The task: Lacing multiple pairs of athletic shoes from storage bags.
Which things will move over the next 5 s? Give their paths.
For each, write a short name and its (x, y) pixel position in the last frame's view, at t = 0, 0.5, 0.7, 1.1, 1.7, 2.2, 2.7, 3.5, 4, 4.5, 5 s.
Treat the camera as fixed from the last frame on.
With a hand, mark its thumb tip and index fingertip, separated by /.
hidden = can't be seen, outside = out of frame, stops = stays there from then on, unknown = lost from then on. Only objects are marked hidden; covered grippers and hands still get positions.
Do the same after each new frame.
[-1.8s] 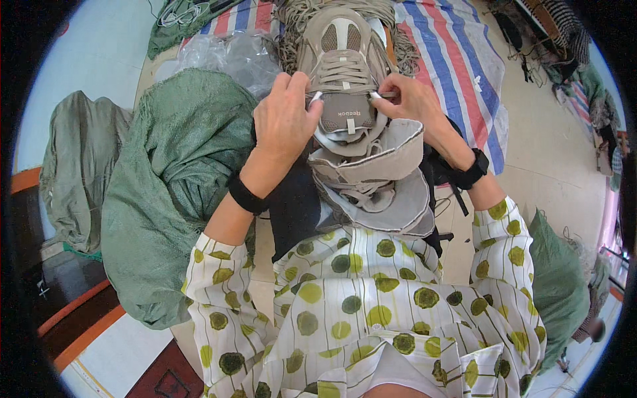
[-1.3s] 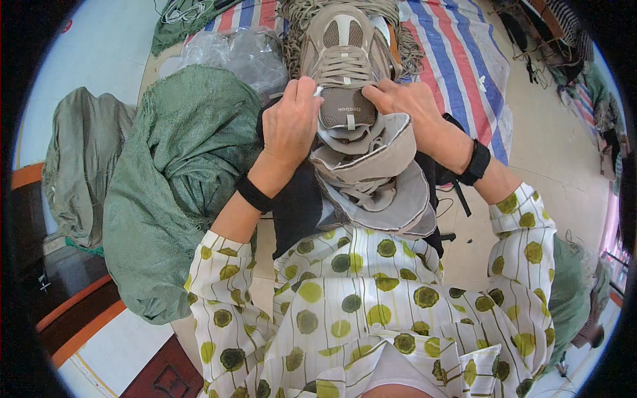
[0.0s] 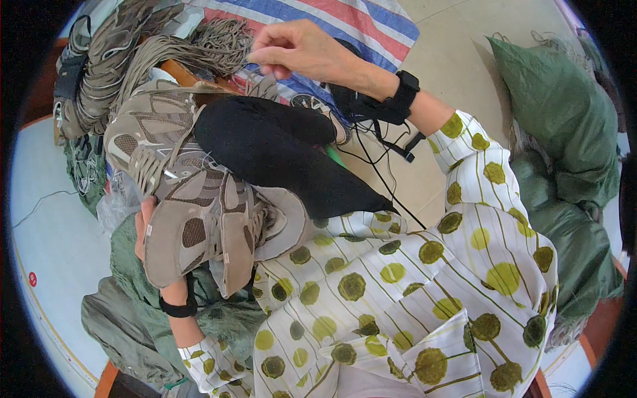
taupe Reebok shoe upper: (151, 149) (149, 158) (143, 159) (139, 162) (145, 154) (163, 164) (153, 166) (142, 206) (152, 180) (147, 170) (149, 172)
flat taupe shoelace: (153, 167) (147, 174) (139, 180) (138, 183) (146, 173) (161, 170) (156, 169) (136, 198) (159, 182) (158, 170) (154, 173)
left hand: (171, 216)/(155, 204) (156, 221)/(147, 216) (149, 216)/(143, 211) (153, 221)/(147, 214) (167, 217)/(156, 209) (144, 216)/(141, 211) (171, 206)/(164, 198) (123, 187)/(119, 183) (153, 197)/(148, 190) (173, 193)/(171, 187) (172, 192)/(169, 190)
right hand: (253, 59)/(257, 66) (352, 155)/(355, 151) (376, 185)/(377, 180) (421, 154)/(423, 154) (383, 148)/(380, 146) (241, 117)/(230, 117) (199, 168)/(196, 150) (143, 205)/(151, 202) (223, 95)/(217, 111) (220, 119)/(214, 118) (184, 156)/(181, 151)

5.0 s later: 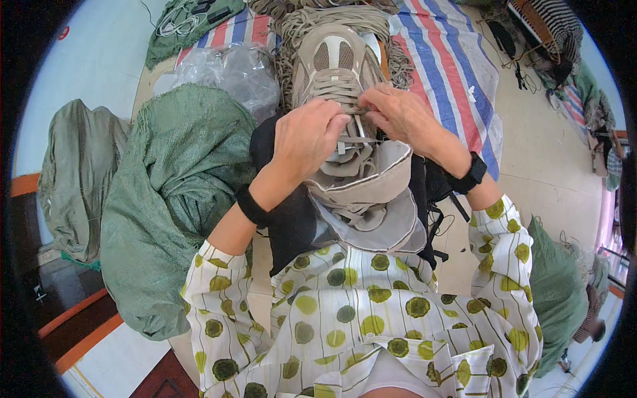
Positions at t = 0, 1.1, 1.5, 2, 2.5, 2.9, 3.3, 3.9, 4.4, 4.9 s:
left hand: (342, 122)/(339, 118) (267, 195)/(266, 190) (312, 146)/(300, 138) (334, 122)/(332, 116) (169, 146)/(176, 136) (182, 127)/(187, 117) (296, 135)/(293, 127) (302, 133)/(302, 125) (307, 116)/(314, 106) (317, 130)/(308, 119)
right hand: (371, 114)/(372, 109) (378, 112)/(381, 118) (381, 133)/(385, 146) (417, 131)/(418, 136) (516, 118)/(505, 108) (441, 114)/(434, 105) (384, 132)/(381, 130) (372, 130)/(373, 129) (381, 128)/(379, 126) (364, 131)/(371, 120)

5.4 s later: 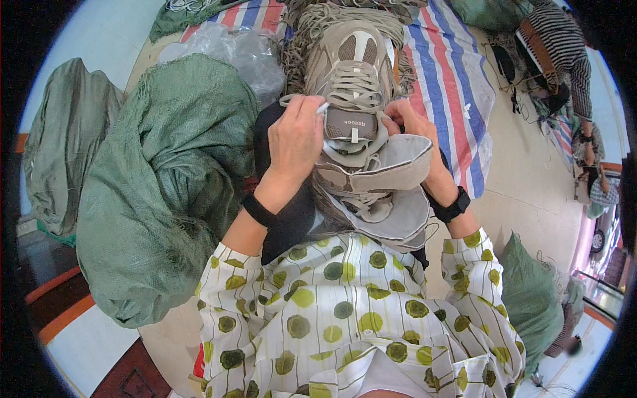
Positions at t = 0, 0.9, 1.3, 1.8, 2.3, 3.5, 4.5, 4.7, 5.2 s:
taupe Reebok shoe upper: (354, 90) (359, 87) (354, 88) (355, 93) (358, 89) (364, 127) (410, 193) (403, 184) (396, 205)
taupe Reebok shoe upper: hidden hidden hidden hidden hidden (355, 52) (374, 42) (363, 70) (368, 67)
stack of unlaced shoe uppers: hidden hidden hidden hidden hidden (366, 64) (371, 55) (355, 83) (369, 83)
left hand: (318, 116)/(318, 101) (294, 141)/(291, 146) (293, 162)/(293, 159) (321, 114)/(315, 112) (340, 116)/(346, 106) (313, 64)/(320, 46) (426, 289)/(410, 278) (438, 266)/(436, 255) (361, 101)/(326, 56)
right hand: (387, 124)/(394, 117) (444, 133)/(443, 146) (430, 160)/(429, 168) (412, 114)/(403, 122) (401, 135)/(391, 139) (386, 146)/(383, 128) (430, 26)/(427, 23) (388, 44)/(386, 47) (389, 173)/(371, 151)

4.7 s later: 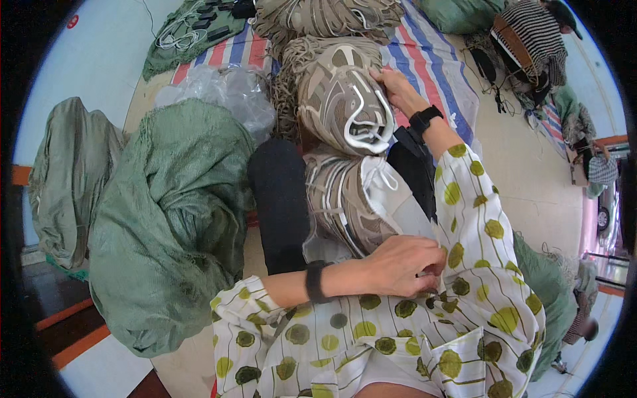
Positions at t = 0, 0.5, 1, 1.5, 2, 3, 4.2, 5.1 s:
taupe Reebok shoe upper: (388, 204) (380, 225) (394, 224) (403, 214) stops
stack of laced shoe uppers: (358, 207) (358, 223) (360, 219) (371, 220) stops
flat taupe shoelace: hidden hidden hidden hidden hidden hidden (282, 308) (435, 117)
flat taupe shoelace: hidden hidden hidden hidden hidden hidden (169, 277) (352, 236)
left hand: (430, 275)/(427, 264) (345, 131)/(308, 92) (317, 131)/(307, 92) (315, 133)/(302, 97) (305, 142)/(291, 112) (317, 134)/(318, 91) (61, 286)/(70, 274) (392, 147)/(399, 125)
right hand: (366, 69)/(365, 73) (371, 197)/(354, 179) (392, 228)/(383, 208) (372, 133)/(378, 112) (388, 133)/(387, 115) (396, 102)/(394, 107) (507, 239)/(499, 234) (494, 97)/(482, 90)

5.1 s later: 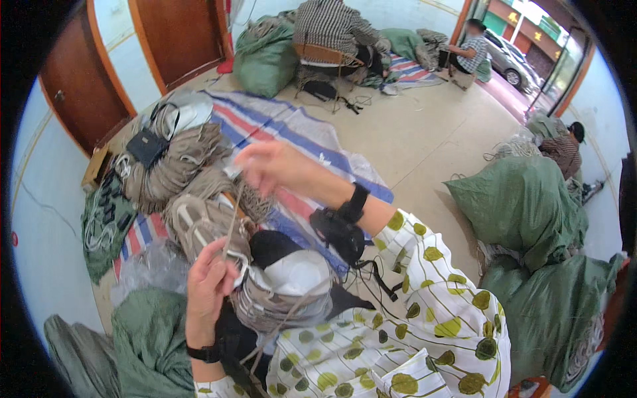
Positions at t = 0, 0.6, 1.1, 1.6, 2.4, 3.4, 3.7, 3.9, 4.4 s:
flat taupe shoelace: (234, 217) (246, 205) (226, 260) (231, 278) stops
left hand: (225, 259)/(227, 237) (90, 312)/(88, 303) (112, 380)/(110, 374) (184, 271)/(181, 264) (196, 235)/(196, 226) stops
right hand: (260, 159)/(251, 162) (378, 133)/(375, 130) (365, 133)/(359, 128) (224, 211)/(225, 212) (213, 224)/(213, 220) (211, 227)/(215, 228) (210, 227)/(214, 228) (209, 224)/(206, 221) (206, 229)/(197, 220)

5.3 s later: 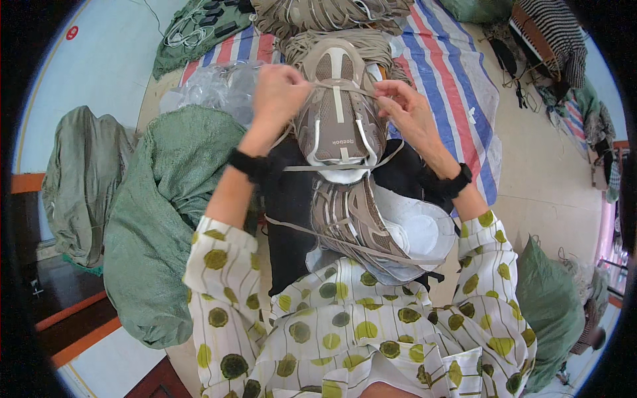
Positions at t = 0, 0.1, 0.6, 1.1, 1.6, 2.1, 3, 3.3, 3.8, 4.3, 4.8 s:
taupe Reebok shoe upper: (338, 103) (337, 105) (333, 100) (329, 97) (341, 106) (351, 119) (337, 103) (337, 104) stops
flat taupe shoelace: (336, 167) (333, 168) (331, 127) (327, 105) (377, 98) (359, 113) (335, 84) stops
left hand: (301, 86)/(297, 87) (289, 89)/(283, 85) (312, 90)/(313, 82) (250, 112)/(249, 112) (127, 179)/(127, 170) (61, 265)/(61, 255) (197, 146)/(202, 141) (285, 97)/(288, 99) (311, 89)/(309, 90) (314, 85)/(308, 84) (323, 94)/(313, 83)
right hand: (379, 99)/(374, 89) (381, 107)/(374, 96) (322, 180)/(318, 173) (312, 183)/(314, 175) (536, 141)/(528, 124) (565, 210)/(569, 200) (442, 113)/(430, 102) (363, 86)/(357, 85) (367, 83)/(368, 92) (363, 84)/(368, 88) (350, 94)/(349, 88)

